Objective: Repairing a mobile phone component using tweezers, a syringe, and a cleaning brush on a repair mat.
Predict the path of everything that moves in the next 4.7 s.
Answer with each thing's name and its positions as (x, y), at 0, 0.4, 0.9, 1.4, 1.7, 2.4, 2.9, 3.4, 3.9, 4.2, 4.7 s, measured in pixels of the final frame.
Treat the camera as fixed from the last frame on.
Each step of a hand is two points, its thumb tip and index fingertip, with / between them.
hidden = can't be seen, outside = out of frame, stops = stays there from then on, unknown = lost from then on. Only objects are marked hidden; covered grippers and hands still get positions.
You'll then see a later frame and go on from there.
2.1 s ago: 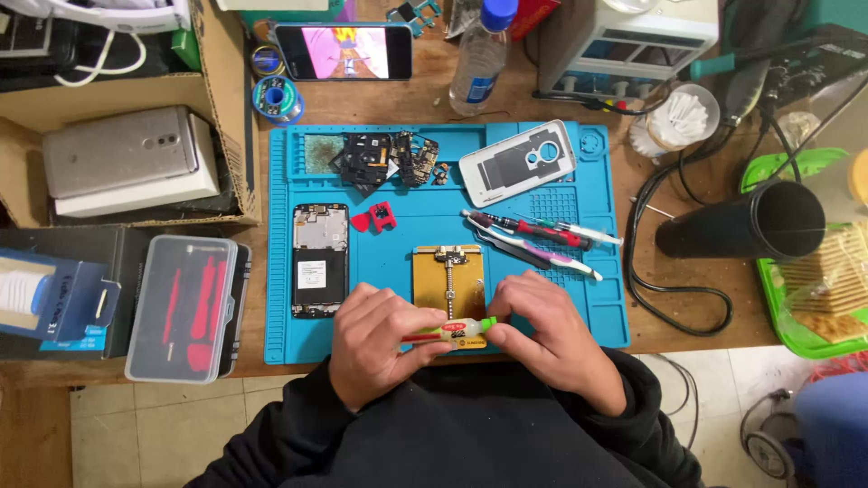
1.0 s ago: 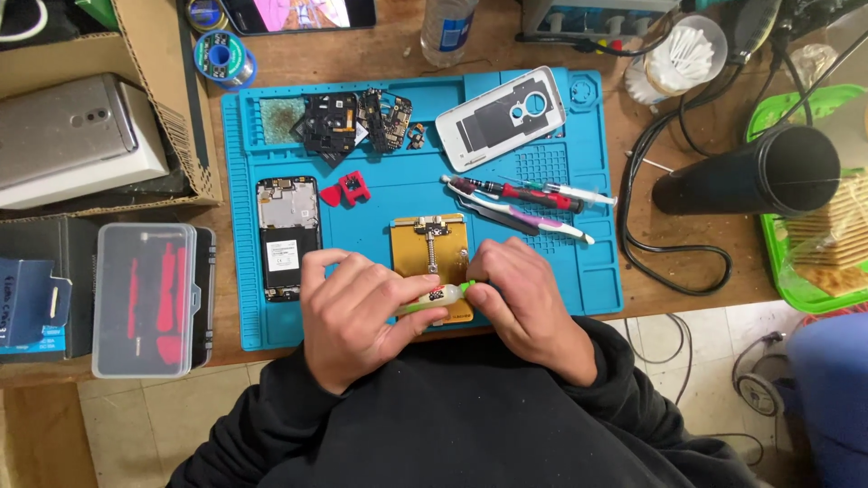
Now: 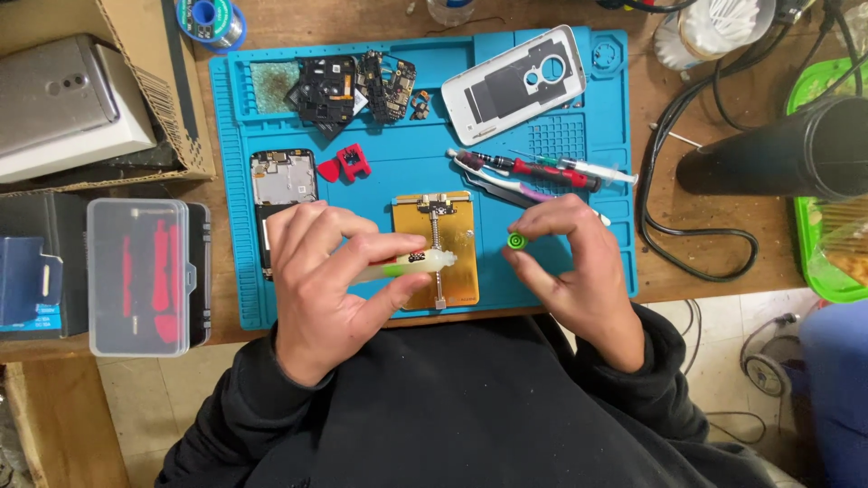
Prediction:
flux tube with green label: (404, 264) (389, 251) (382, 239) (348, 201) (331, 193) (332, 191) (373, 207) (362, 202) (411, 269) (432, 291) (436, 291)
small green cap: (515, 240) (503, 246) (482, 225) stops
white and purple toothbrush: (529, 195) (529, 195) (544, 201) (562, 204) (511, 226) (504, 230) (550, 299) (528, 290) (517, 281) (539, 284) (544, 289)
left hand: (429, 276)/(420, 243) (404, 260)/(403, 242) (383, 239)/(391, 216) (310, 186)/(359, 175) (295, 182)/(336, 163) (294, 186)/(334, 168) (329, 199)/(367, 186) (331, 201)/(367, 184) (408, 292)/(415, 235) (440, 321)/(437, 265) (432, 311)/(437, 275)
right hand: (506, 247)/(527, 231) (506, 258)/(512, 239) (551, 224)/(552, 202) (584, 207)/(602, 212) (545, 219)/(571, 198) (519, 257)/(542, 261) (526, 318)/(537, 279) (532, 322)/(545, 284) (535, 298)/(534, 273) (551, 297)/(550, 271) (542, 296)/(543, 283)

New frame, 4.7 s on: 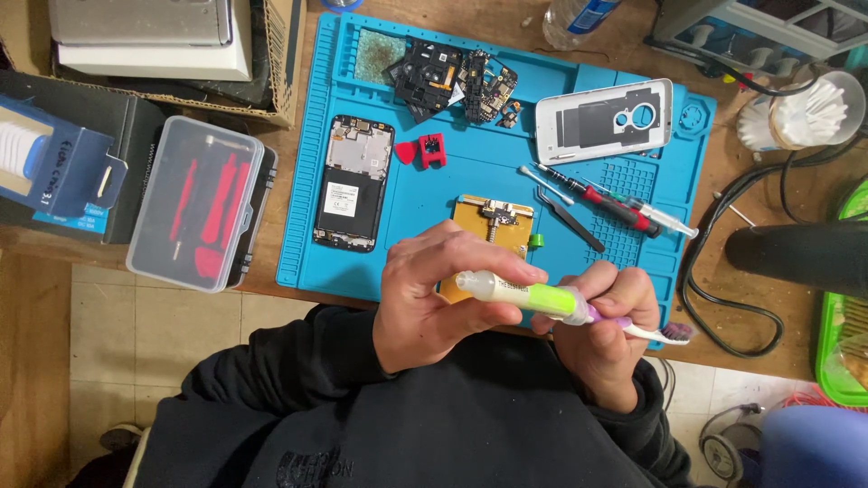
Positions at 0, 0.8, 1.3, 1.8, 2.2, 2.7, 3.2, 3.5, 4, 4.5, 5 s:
flux tube with green label: (523, 294) (525, 292) (527, 284) (493, 262) (434, 231) (452, 238) (479, 250) (483, 250) (488, 251) (488, 267) (486, 265)
white and purple toothbrush: (605, 319) (605, 319) (616, 315) (615, 307) (668, 283) (630, 289) (612, 252) stops
clear syringe with green needle hub: (662, 217) (662, 217) (662, 217) (662, 217) (662, 217) (662, 217) (655, 210) (653, 207) (661, 237) (611, 296) (600, 302)
left hand: (519, 313)/(524, 279) (521, 309)/(527, 280) (523, 304)/(526, 270) (481, 279)/(482, 244) (452, 244)/(454, 212) (495, 252)/(460, 213) (518, 269)/(497, 236) (508, 262)/(497, 249) (500, 258)/(495, 260) (514, 281)/(508, 266) (515, 281)/(507, 261)
right hand: (600, 325)/(599, 313) (599, 326)/(599, 314) (608, 327)/(606, 311) (621, 321)/(619, 307) (612, 290)/(630, 302) (594, 303)/(616, 295) (650, 223)/(656, 194) (650, 208)/(656, 198) (648, 229)/(656, 220) (594, 299)/(583, 278) (579, 306)/(586, 278)

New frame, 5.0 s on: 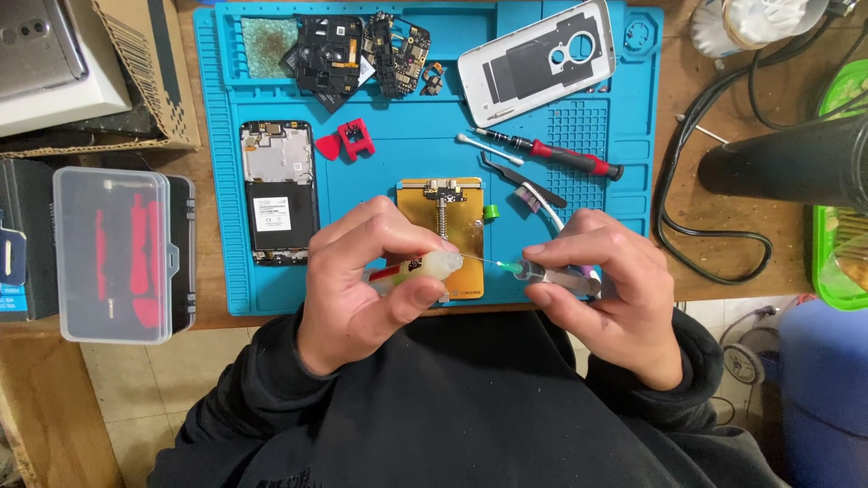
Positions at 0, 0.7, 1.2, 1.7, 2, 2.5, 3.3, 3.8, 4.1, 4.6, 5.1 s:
flux tube with green label: (412, 270) (413, 268) (415, 265) (393, 245) (368, 224) stops
clear syringe with green needle hub: (553, 277) (553, 276) (554, 276) (558, 263) (542, 219) (529, 205) (530, 204) (531, 204) (528, 206) (529, 202) (528, 198)
left hand: (440, 286)/(441, 256) (439, 280)/(441, 257) (439, 277)/(441, 255) (413, 247)/(413, 240) (376, 217)/(388, 223) (383, 222)/(392, 220) stops
right hand: (531, 285)/(536, 252) (529, 285)/(538, 253) (528, 286)/(536, 252) (539, 272)/(537, 248) (529, 222)/(530, 212) (512, 213)/(516, 199) (507, 212)/(512, 194) (508, 212)/(513, 193) (503, 213)/(508, 199) (506, 211)/(512, 196) (512, 205)/(516, 193)

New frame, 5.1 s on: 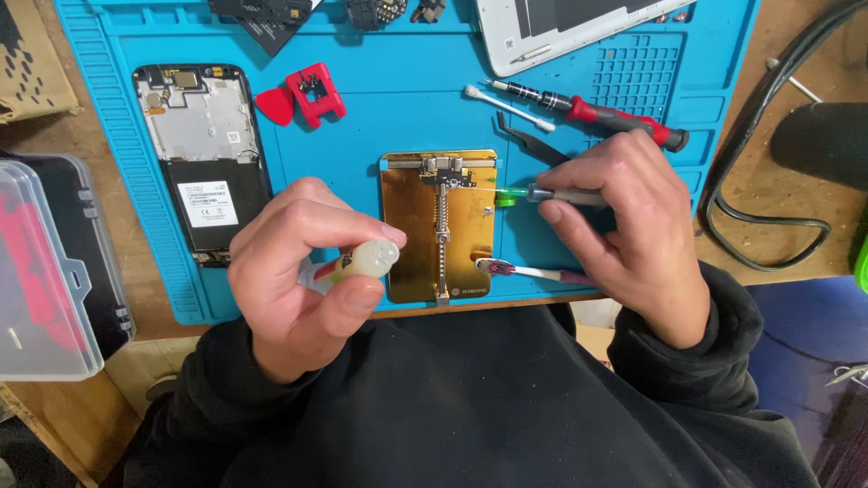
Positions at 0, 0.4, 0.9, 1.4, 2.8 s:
flux tube with green label: (353, 263) (352, 264) (352, 268) (356, 277) (295, 307)
clear syringe with green needle hub: (570, 197) (572, 197) (572, 207) (586, 208) (572, 57)
left hand: (374, 276)/(384, 242) (374, 281)/(383, 242) (373, 284)/(384, 246) (373, 297)/(388, 252) (263, 341)/(335, 272)
right hand: (546, 202)/(551, 183) (545, 200)/(553, 184) (539, 205)/(546, 184) (553, 220)/(568, 192) (584, 76)/(588, 38)

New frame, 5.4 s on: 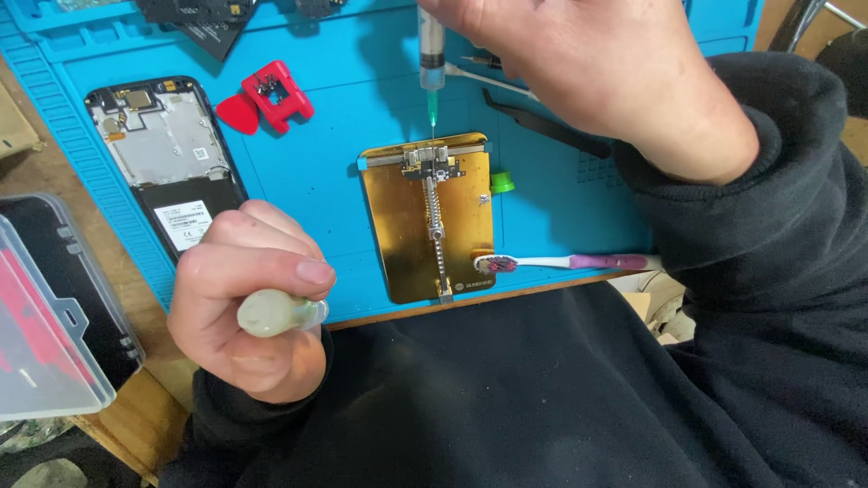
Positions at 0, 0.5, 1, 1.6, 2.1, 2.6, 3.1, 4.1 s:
clear syringe with green needle hub: hidden hidden hidden (617, 173) (607, 175) (585, 176) (573, 165) (569, 161)
left hand: (250, 346)/(308, 275) (253, 342)/(311, 276) (265, 344)/(318, 278) (259, 350)/(325, 282) (269, 325)/(327, 273) (258, 343)/(325, 270) (262, 338)/(322, 272) (260, 335)/(319, 269)

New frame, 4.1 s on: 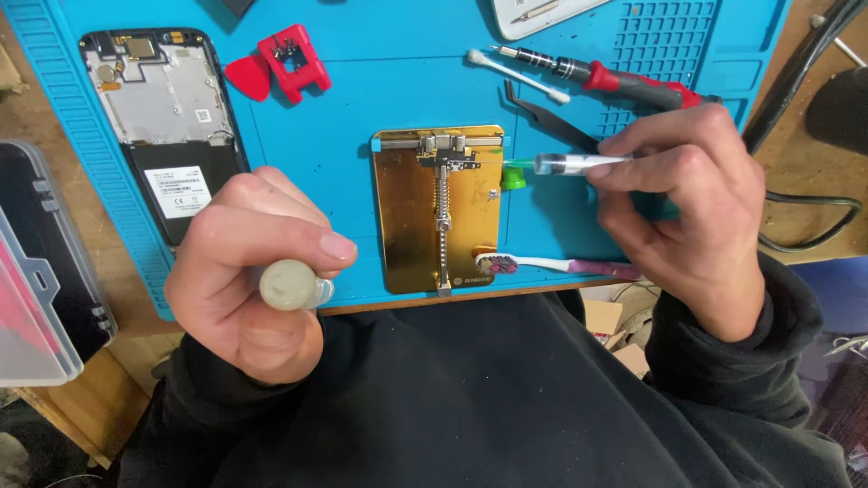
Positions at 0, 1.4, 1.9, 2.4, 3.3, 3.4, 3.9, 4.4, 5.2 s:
flux tube with green label: (296, 287) (368, 289) (412, 278) (313, 227) (320, 211) (334, 230) (449, 389) (454, 390) (455, 383)
clear syringe with green needle hub: (583, 165) (647, 213) (637, 249) hidden hidden hidden hidden hidden hidden
black curved tweezers: (556, 125) (556, 125) (556, 125) (566, 118) (559, 251) (551, 246) (603, 261) stops
left hand: (274, 313)/(332, 250) (350, 302)/(408, 244) (377, 334)/(402, 226) (232, 253)/(317, 171) (242, 251)/(322, 145) (264, 281)/(340, 163) (387, 454)/(437, 325) (400, 456)/(452, 327) (408, 456)/(458, 313)
right hand: (597, 167)/(607, 173) (631, 214)/(679, 250) (634, 383)/(623, 327) (571, 150)/(601, 132) (613, 349)/(659, 327) (586, 331)/(632, 325) (613, 368)/(614, 320) (611, 356)/(618, 314) (616, 370)/(624, 315)

